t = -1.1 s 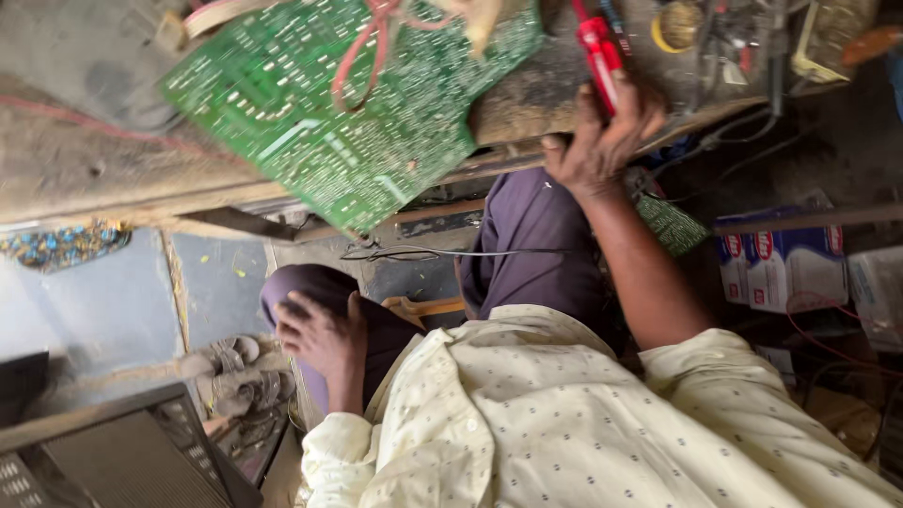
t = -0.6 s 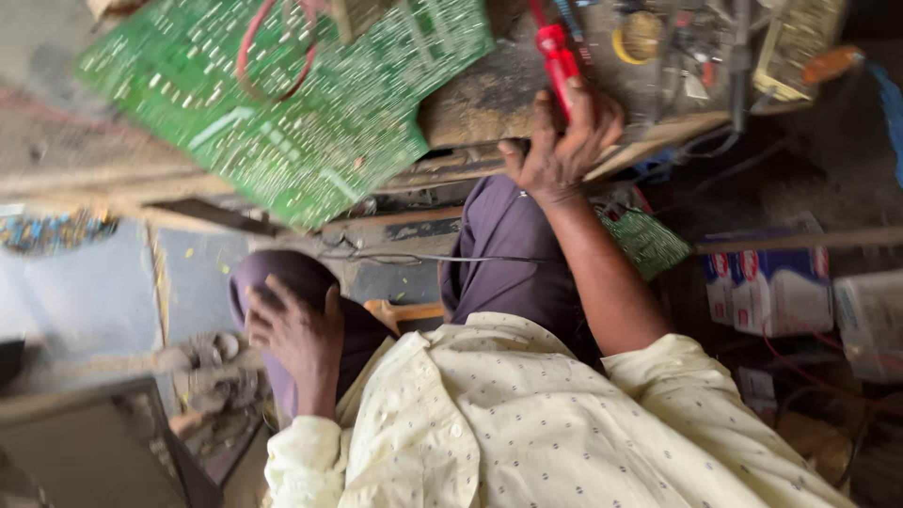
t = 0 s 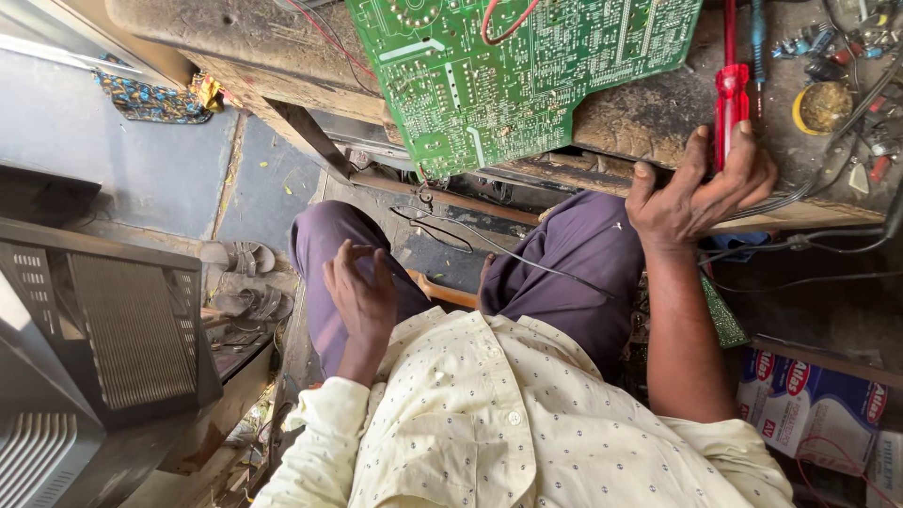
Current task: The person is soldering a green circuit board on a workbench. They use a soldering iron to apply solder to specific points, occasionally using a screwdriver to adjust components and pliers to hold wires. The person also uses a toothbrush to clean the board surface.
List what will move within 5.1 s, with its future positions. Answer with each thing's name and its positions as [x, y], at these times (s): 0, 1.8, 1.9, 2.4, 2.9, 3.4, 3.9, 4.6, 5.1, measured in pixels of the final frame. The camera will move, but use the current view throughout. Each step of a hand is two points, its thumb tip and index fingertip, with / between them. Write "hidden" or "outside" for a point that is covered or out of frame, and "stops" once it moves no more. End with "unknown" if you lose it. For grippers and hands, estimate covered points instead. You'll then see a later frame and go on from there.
soldering iron: hidden [838, 355] [863, 216] [655, 172] [649, 171] [648, 163] [645, 164] [693, 164] [668, 171]
left hand: [381, 250]/[353, 234] [484, 153]/[489, 118] [486, 150]/[492, 117] [491, 150]/[494, 119] [492, 150]/[494, 118] [491, 153]/[494, 113] [497, 151]/[496, 108] [506, 140]/[493, 107] [500, 144]/[501, 113]
right hand: [648, 170]/[704, 129] outside [879, 303]/[867, 297] [699, 175]/[692, 177] [687, 174]/[681, 177] [689, 164]/[691, 160] [685, 165]/[682, 166] [741, 175]/[732, 186] [711, 179]/[704, 184]

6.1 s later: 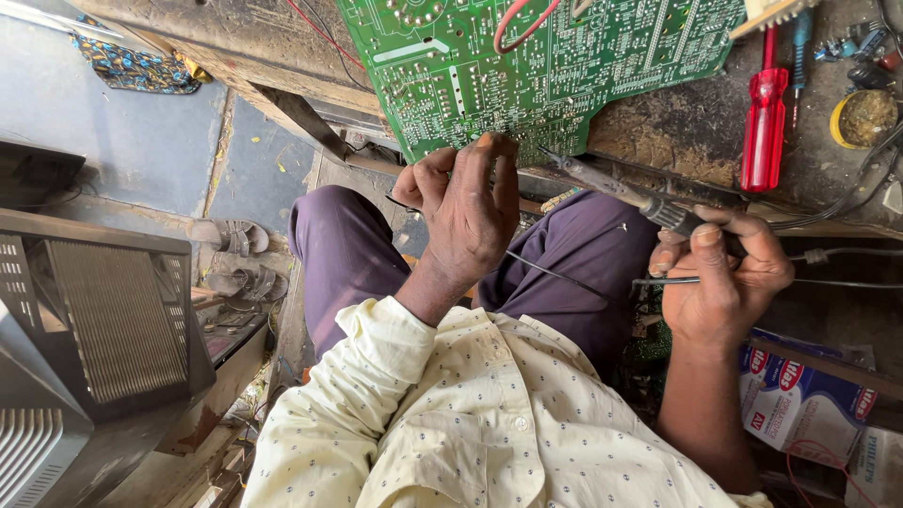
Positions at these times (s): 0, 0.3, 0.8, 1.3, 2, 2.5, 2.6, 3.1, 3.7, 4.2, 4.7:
soldering iron: [657, 210] [638, 213] [636, 212] [631, 227] outside outside outside stops
left hand: [502, 154]/[493, 131] [502, 160]/[501, 146] [504, 157]/[506, 148] [500, 165]/[490, 144] [509, 258]/[514, 234] [512, 260]/[515, 235] [515, 262]/[517, 233] [584, 280]/[588, 248] [588, 277]/[584, 223] [509, 254]/[507, 234] [476, 242]/[483, 236]
right hand: [704, 229]/[698, 222] [681, 231]/[680, 222] [670, 234]/[675, 227] [663, 249]/[676, 239] outside outside outside [606, 298]/[622, 270] [603, 282]/[611, 272] [758, 145]/[747, 120] [771, 169]/[772, 146]

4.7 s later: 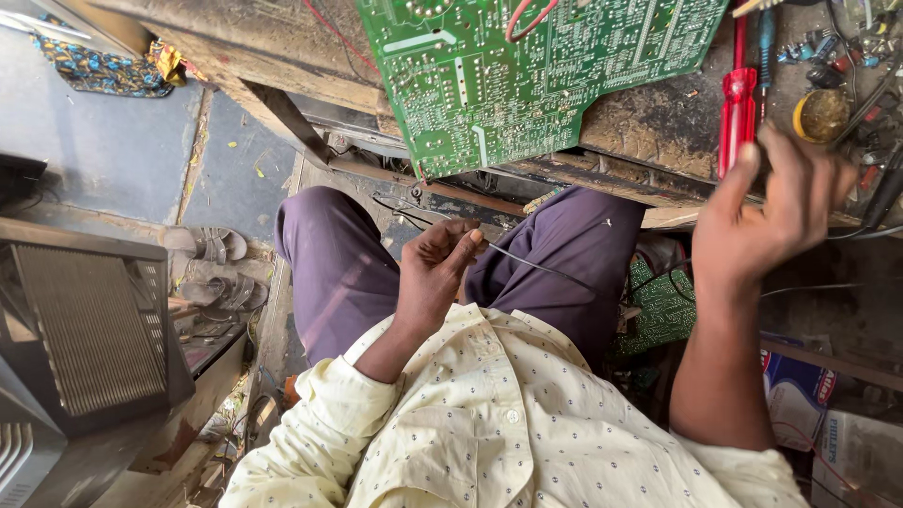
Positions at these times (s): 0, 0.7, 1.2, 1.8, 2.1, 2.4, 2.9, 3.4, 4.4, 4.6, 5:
soldering iron: [895, 169] [895, 169] [895, 169] hidden hidden hidden hidden hidden hidden hidden outside
yellow toothbrush: hidden hidden hidden hidden hidden hidden hidden hidden [502, 278] [375, 257] [377, 244]
wooden drawer: [543, 169] [534, 176] [525, 196] [534, 196] [541, 208] [529, 228] [529, 230] [521, 229] stops
thin gray wire: [505, 253] [505, 253] [511, 238] [518, 237] [404, 169] [395, 164] [383, 171] stops
left hand: [476, 235]/[481, 230] [453, 250]/[452, 239] [388, 247]/[350, 206] [330, 190]/[306, 139] [315, 141]/[333, 102] [329, 147]/[339, 114] [337, 160]/[318, 124] [354, 206]/[293, 177] [482, 272]/[484, 231] [390, 276]/[379, 246] [389, 268]/[369, 227]
right hand: [756, 159]/[757, 138] [603, 208]/[635, 172] [589, 267]/[615, 244] [578, 260]/[603, 236] [569, 281]/[596, 256] [563, 321]/[581, 298] [553, 321]/[571, 297] [538, 192]/[548, 169] [693, 246]/[766, 220] [843, 240]/outside [873, 230]/[900, 219]

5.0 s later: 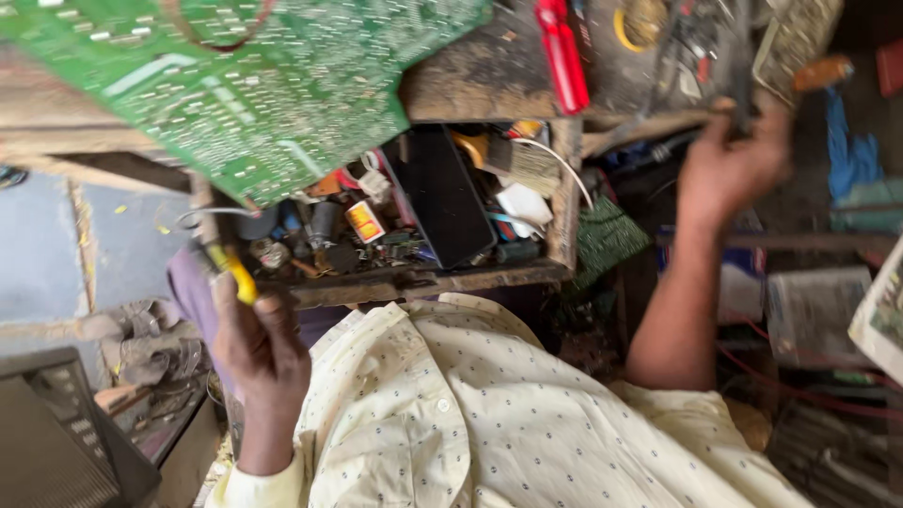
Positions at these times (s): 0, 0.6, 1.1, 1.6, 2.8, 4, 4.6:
soldering iron: [742, 42] [702, 148] [525, 168] [455, 157] [447, 169] [507, 163] [440, 124]
yellow toothbrush: [241, 279] [264, 236] [225, 240] [217, 216] [286, 181] [371, 148] [202, 190]
large green circuit board: [261, 59] [261, 59] [261, 59] [265, 16] [326, 14] [326, 14] [336, 7]
left hand: [266, 299]/[226, 266] [284, 266]/[244, 233] [259, 255]/[238, 239] [254, 236]/[231, 212] [314, 229]/[257, 200] [370, 256]/[369, 178] [278, 194]/[177, 178]
right hand: [724, 109]/[743, 91] [731, 182]/[758, 162] [589, 173]/[593, 159] [522, 167]/[525, 149] [510, 179]/[516, 156] [571, 174]/[568, 162] [529, 106]/[538, 94]

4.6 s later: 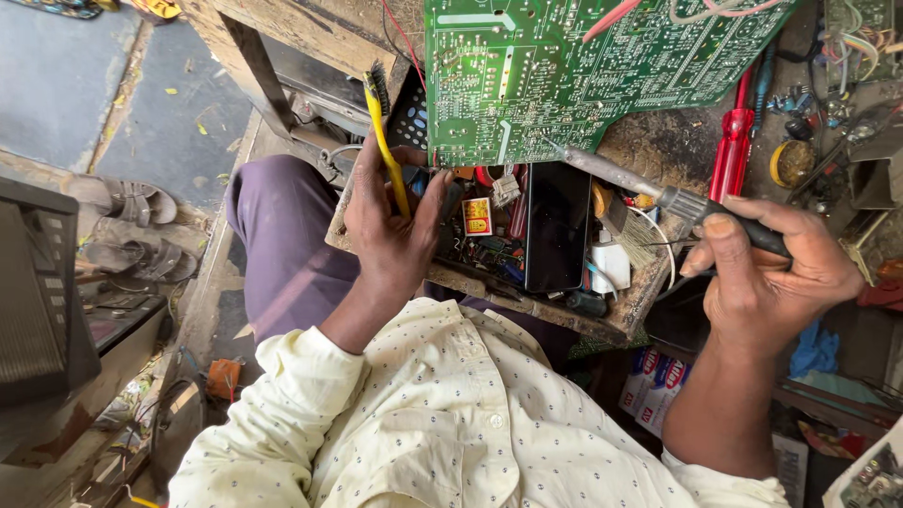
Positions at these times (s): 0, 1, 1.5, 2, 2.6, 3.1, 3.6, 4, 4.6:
soldering iron: [677, 202] [692, 123] [623, 180] [718, 172] [671, 191] [667, 194] [659, 195] [651, 196] [715, 230]
yellow toothbrush: [384, 144] [381, 138] [378, 142] [375, 141] [376, 144] [378, 142] [473, 162] [528, 144] [524, 153]
left hand: [438, 177]/[376, 125] [427, 174]/[372, 115] [426, 175]/[372, 123] [428, 174]/[373, 127] [430, 178]/[375, 130] [429, 178]/[375, 127] [467, 208]/[448, 163] [484, 213]/[516, 150] [478, 266]/[514, 200]
right hand: [722, 214]/[732, 207] [748, 115]/[760, 94] [670, 170]/[668, 149] [777, 180]/[791, 173] [717, 203]/[720, 196] [707, 207]/[710, 203] [698, 207]/[698, 205] [688, 210]/[687, 210] [758, 255]/[756, 251]

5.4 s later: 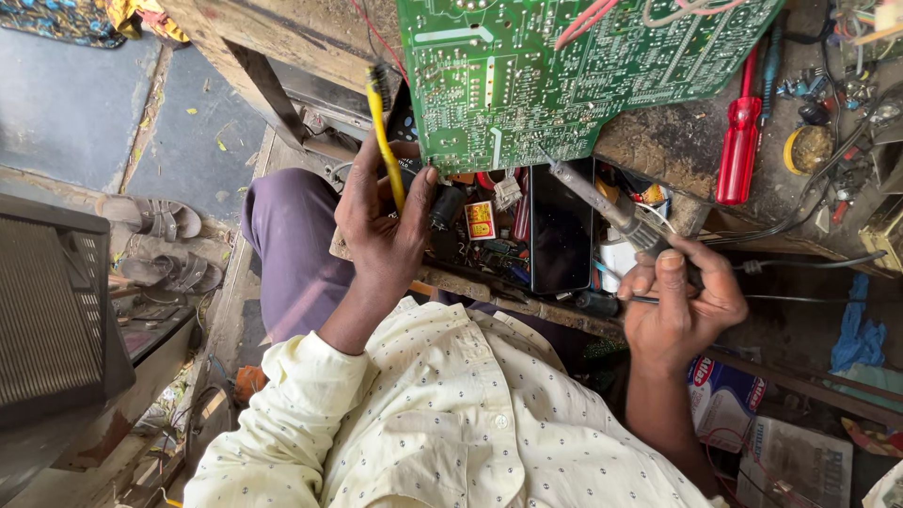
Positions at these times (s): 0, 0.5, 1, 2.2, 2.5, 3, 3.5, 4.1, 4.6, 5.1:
soldering iron: [639, 233] [646, 219] [643, 218] [660, 197] [656, 192] [631, 162] [662, 198] [674, 173] stops
right hand: [667, 257]/[668, 247] [685, 241]/[683, 238] [679, 238]/[681, 238] [698, 219]/[724, 201] [690, 208]/[714, 195] [667, 192]/[667, 151] [702, 215]/[717, 188] [719, 182]/[739, 169] stops

